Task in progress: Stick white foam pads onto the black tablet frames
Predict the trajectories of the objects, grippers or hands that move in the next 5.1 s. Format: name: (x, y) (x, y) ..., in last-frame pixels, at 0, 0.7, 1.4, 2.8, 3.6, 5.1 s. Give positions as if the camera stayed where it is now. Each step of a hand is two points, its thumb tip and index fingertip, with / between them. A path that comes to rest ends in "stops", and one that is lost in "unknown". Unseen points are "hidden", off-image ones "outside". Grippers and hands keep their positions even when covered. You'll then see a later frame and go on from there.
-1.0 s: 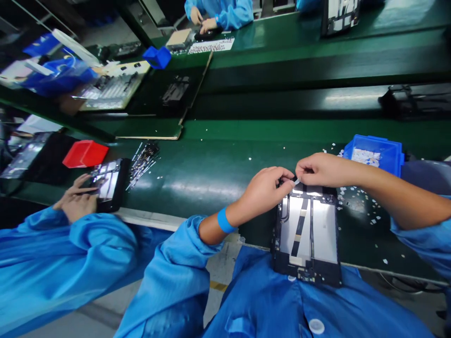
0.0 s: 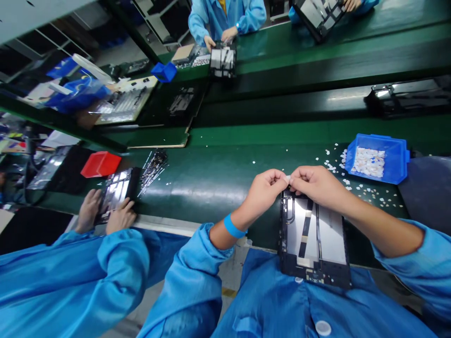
left hand: (289, 178)/(287, 184) (283, 178)/(282, 182) (286, 197)/(289, 196) (288, 180)/(290, 183) (289, 186)/(287, 175) (295, 232)/(287, 200)
right hand: (288, 181)/(291, 188) (298, 180)/(294, 184) (311, 188)/(298, 181) (309, 186)/(298, 181) (307, 186)/(295, 180) (335, 261)/(339, 229)

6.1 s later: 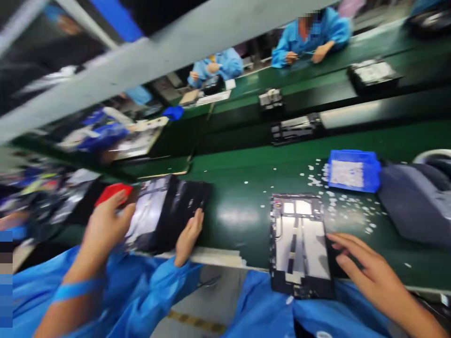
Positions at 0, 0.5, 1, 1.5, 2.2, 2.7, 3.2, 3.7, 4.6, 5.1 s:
right hand: (340, 258)/(328, 240) (326, 235)/(326, 215) (287, 201)/(281, 201) (285, 204)/(285, 206) (299, 200)/(297, 206) (292, 207)/(293, 211) (296, 205)/(295, 209) (297, 199)/(300, 206) (289, 200)/(294, 208) (291, 205)/(287, 204)

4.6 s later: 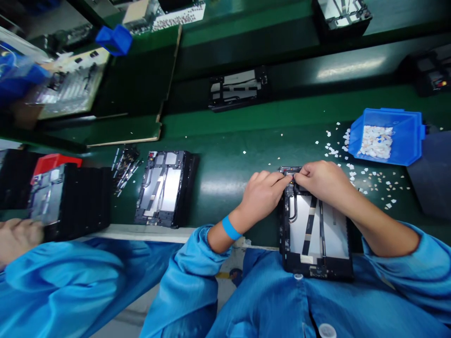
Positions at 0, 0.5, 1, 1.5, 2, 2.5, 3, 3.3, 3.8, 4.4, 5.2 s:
small white foam pad: hidden hidden hidden hidden outside (303, 198) hidden hidden hidden hidden hidden
left hand: (283, 186)/(289, 178) (281, 187)/(289, 178) (276, 185)/(288, 178) (275, 180)/(288, 173) (292, 193)/(299, 185) (296, 195)/(294, 199) (289, 195)/(290, 192) (291, 198)/(290, 194) (292, 188)/(292, 191) (295, 175)/(294, 179) (294, 174)/(295, 178)
right hand: (299, 176)/(305, 185) (303, 183)/(296, 180) (307, 191)/(291, 183) outside outside (318, 204)/(308, 201) (311, 185)/(299, 177) (311, 185)/(300, 177) (313, 182)/(301, 177) stops

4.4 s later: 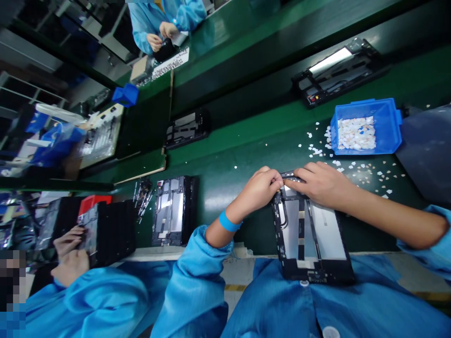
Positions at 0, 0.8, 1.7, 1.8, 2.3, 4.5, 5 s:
black tablet frame: (338, 73) (338, 73) (338, 73) (338, 73) (338, 73) hidden (296, 212)
black tablet frame: (187, 129) (187, 129) (187, 129) (187, 129) (187, 129) hidden (177, 118)
left hand: (280, 182)/(280, 186) (279, 181)/(281, 185) (272, 193)/(280, 180) (272, 193)/(279, 180) (276, 203)/(284, 192) unknown

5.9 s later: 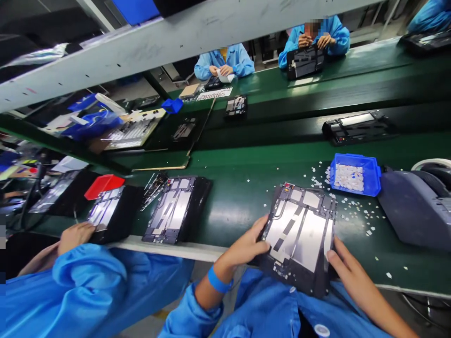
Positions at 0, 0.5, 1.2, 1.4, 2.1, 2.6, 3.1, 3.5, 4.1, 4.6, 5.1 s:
left hand: (273, 247)/(275, 214) (278, 241)/(268, 210) (276, 194)/(281, 196) (275, 196)/(279, 194) (279, 204)/(282, 206) (277, 199)/(275, 201) (277, 204)/(280, 205) (276, 202)/(277, 204) (270, 198)/(276, 194) (274, 197)/(280, 192) (274, 199)/(279, 195)
right hand: (324, 250)/(324, 231) (323, 247)/(328, 220) (287, 195)/(280, 196) (281, 196)/(278, 198) (284, 199)/(284, 202) (339, 182)/(338, 184) (286, 200)/(286, 207) (330, 183)/(331, 188) (288, 189)/(290, 196) (287, 190)/(291, 196) (306, 186)/(298, 187)

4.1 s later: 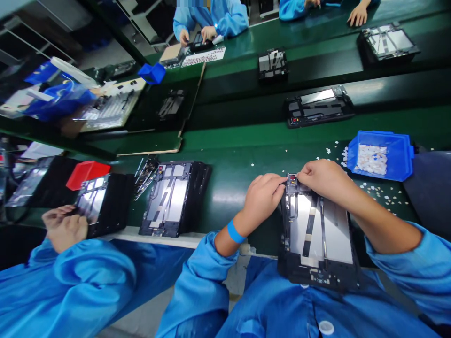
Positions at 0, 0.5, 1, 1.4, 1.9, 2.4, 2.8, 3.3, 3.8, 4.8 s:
small white foam pad: hidden hidden hidden hidden hidden hidden (436, 233) (289, 186) hidden hidden
left hand: (281, 186)/(287, 181) (285, 184)/(291, 179) (286, 187)/(291, 182) (281, 192)/(289, 184) (282, 194)/(290, 186) (284, 191)/(290, 181) (299, 201)/(308, 196) (290, 186)/(289, 190) (286, 193)/(289, 191) (295, 177)/(294, 182)
right hand: (301, 175)/(304, 182) (300, 176)/(305, 183) (325, 172)/(314, 173) (307, 191)/(294, 185) (439, 219)/(435, 217) outside (441, 237)/(431, 239) (323, 190)/(313, 187) (312, 184)/(301, 178) (314, 181)/(300, 177)

